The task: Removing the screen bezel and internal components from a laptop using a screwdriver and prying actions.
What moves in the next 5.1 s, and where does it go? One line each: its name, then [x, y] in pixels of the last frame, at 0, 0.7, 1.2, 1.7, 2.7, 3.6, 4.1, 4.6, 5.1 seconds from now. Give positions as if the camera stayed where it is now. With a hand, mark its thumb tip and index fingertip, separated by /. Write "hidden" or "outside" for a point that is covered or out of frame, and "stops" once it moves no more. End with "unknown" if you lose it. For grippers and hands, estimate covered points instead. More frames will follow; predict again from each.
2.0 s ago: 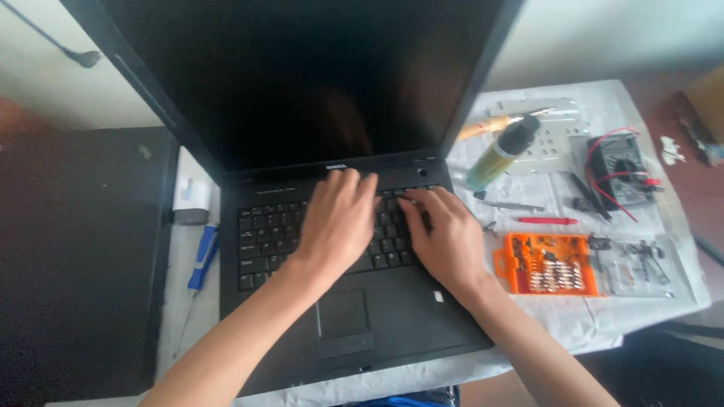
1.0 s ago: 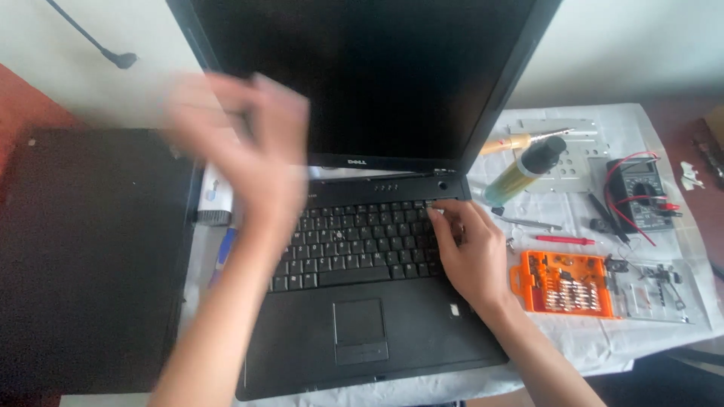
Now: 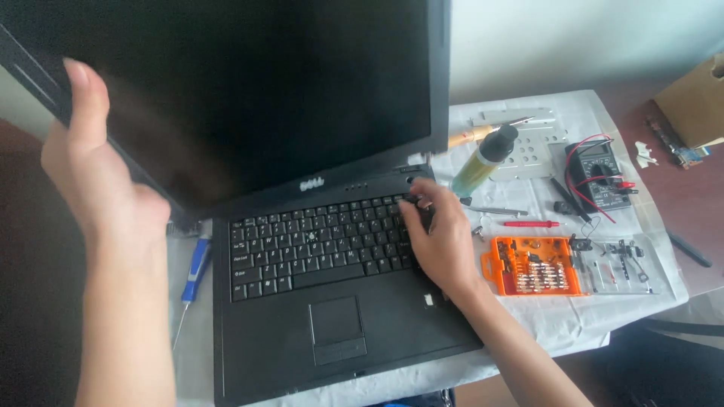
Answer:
black Dell laptop screen assembly: [255, 79] [231, 155] [302, 270] [329, 270] [311, 243] [305, 241] stops
blue and grey screwdriver: [193, 277] [193, 277] hidden hidden hidden [309, 242] [477, 271] [508, 297] [505, 309]
left hand: [82, 69]/[100, 82] [104, 177]/[116, 184] [184, 259]/[185, 253] [223, 257]/[186, 242] [183, 307]/[183, 275] [295, 270]/[287, 242] [467, 292]/[464, 252] [480, 309]/[483, 268] [458, 316]/[464, 310]
right hand: [407, 205]/[415, 186] [433, 199]/[422, 183] [433, 267]/[436, 290] [458, 275]/[463, 299] [436, 266]/[444, 256] [468, 257]/[454, 256] [470, 287]/[470, 248] [483, 307]/[492, 268] [501, 320]/[488, 288]

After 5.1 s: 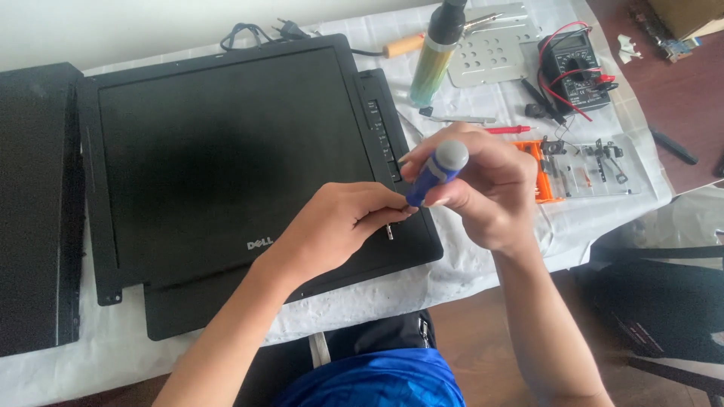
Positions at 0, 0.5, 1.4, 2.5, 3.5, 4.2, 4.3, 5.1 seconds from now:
blue and grey screwdriver: [433, 176] [436, 194] [440, 182] [430, 168] [419, 175] [450, 169] [446, 173] [416, 162]
left hand: [402, 217]/[411, 212] [402, 220]/[401, 216] [404, 215]/[403, 209] [403, 210]/[408, 206] [404, 216]/[395, 214] [402, 210]/[406, 207] stops
right hand: [431, 194]/[421, 165] [432, 232]/[429, 178] [400, 217]/[397, 181] [398, 207]/[402, 169] [398, 208]/[396, 174] [401, 201]/[388, 170] [417, 198]/[388, 168] [405, 219]/[401, 210]

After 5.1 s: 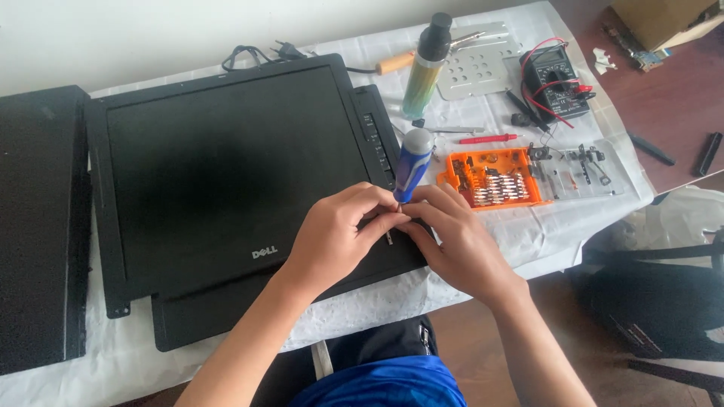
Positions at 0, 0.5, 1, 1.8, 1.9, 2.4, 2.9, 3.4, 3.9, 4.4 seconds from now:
blue and grey screwdriver: [411, 170] [387, 161] [389, 164] [400, 165] [410, 165] [408, 171] [429, 174] [420, 176] [409, 185] [387, 176]
right hand: [402, 224]/[398, 216] [397, 224]/[400, 218] [410, 219]/[400, 219] [383, 211]/[404, 159] [383, 205]/[404, 161] [400, 197]/[396, 183] [404, 206]/[388, 181] [405, 217]/[386, 173] [394, 227]/[399, 214] [398, 226]/[395, 219]

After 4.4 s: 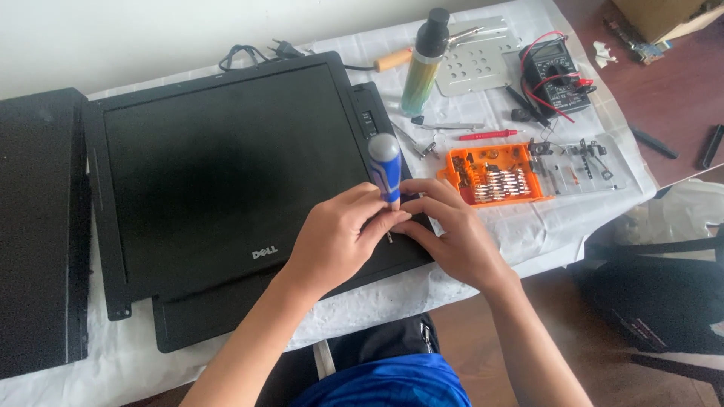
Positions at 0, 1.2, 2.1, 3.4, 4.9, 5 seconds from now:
black Dell laptop screen assembly: [234, 173] [234, 173] [234, 173] [234, 173] [250, 237] [251, 234]
blue and grey screwdriver: [387, 173] [406, 174] [368, 201] [282, 144] outside [37, 247]
left hand: [400, 213]/[400, 214] [405, 214]/[402, 209] [406, 214]/[394, 213] [344, 186]/[346, 184] [119, 291]/[112, 294] [138, 267]/[133, 272]
right hand: [398, 224]/[396, 217] [396, 220]/[395, 214] [401, 218]/[389, 219] [457, 178]/[452, 170] [403, 238]/[400, 227] [397, 228]/[395, 215]

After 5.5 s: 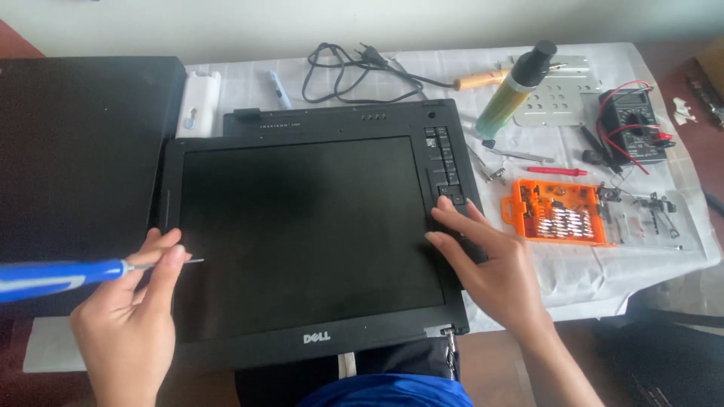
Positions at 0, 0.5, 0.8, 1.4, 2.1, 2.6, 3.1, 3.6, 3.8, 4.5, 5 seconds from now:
blue and grey screwdriver: [74, 275] [305, 85] [425, 34] [425, 49] [434, 40] [425, 38] [436, 38] [435, 45] [460, 54] [412, 45] [444, 46]
left hand: [180, 254]/[177, 240] [338, 160]/[341, 160] [428, 111]/[436, 96] [424, 106]/[423, 113] [422, 106]/[426, 103] [422, 109]/[416, 105] [426, 109]/[420, 103] [428, 111]/[416, 101] [430, 109]/[427, 105] [429, 113]/[411, 104] [429, 109]/[422, 107]
right hand: [436, 239]/[434, 209] [412, 149]/[406, 96] [405, 76]/[413, 60] [406, 79]/[416, 65] [418, 69]/[405, 71] [414, 78]/[409, 65] [415, 79]/[414, 62] [409, 87]/[411, 70] [411, 83]/[407, 69] [400, 84]/[401, 71] [411, 83]/[406, 66]

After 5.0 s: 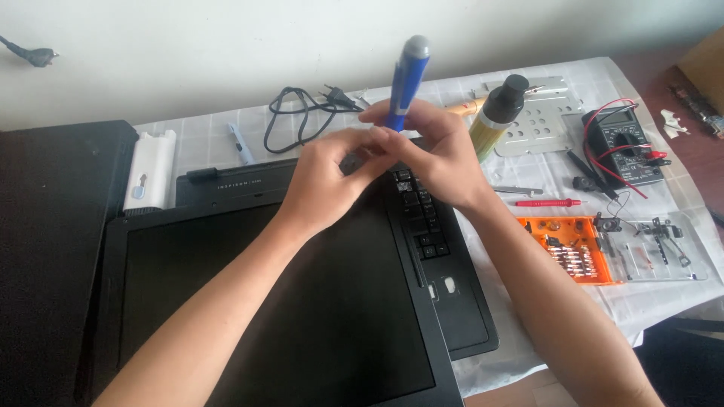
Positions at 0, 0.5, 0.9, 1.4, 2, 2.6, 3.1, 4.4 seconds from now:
blue and grey screwdriver: [404, 90] [391, 88] [383, 93] [325, 86] [347, 76] [346, 78] [316, 81] [237, 130]
left hand: [396, 156]/[389, 154] [392, 159]/[384, 153] [394, 156]/[386, 156] [377, 139]/[371, 142] [364, 139]/[361, 140] [367, 141]/[362, 140] [357, 147]/[352, 147] [295, 195]/[298, 198]
right hand: [370, 134]/[364, 116] [371, 130]/[360, 121] [370, 137]/[366, 123] [386, 131]/[380, 138] [388, 167]/[383, 172] [384, 170]/[388, 173] [384, 167]/[389, 172] [540, 236]/[519, 234]

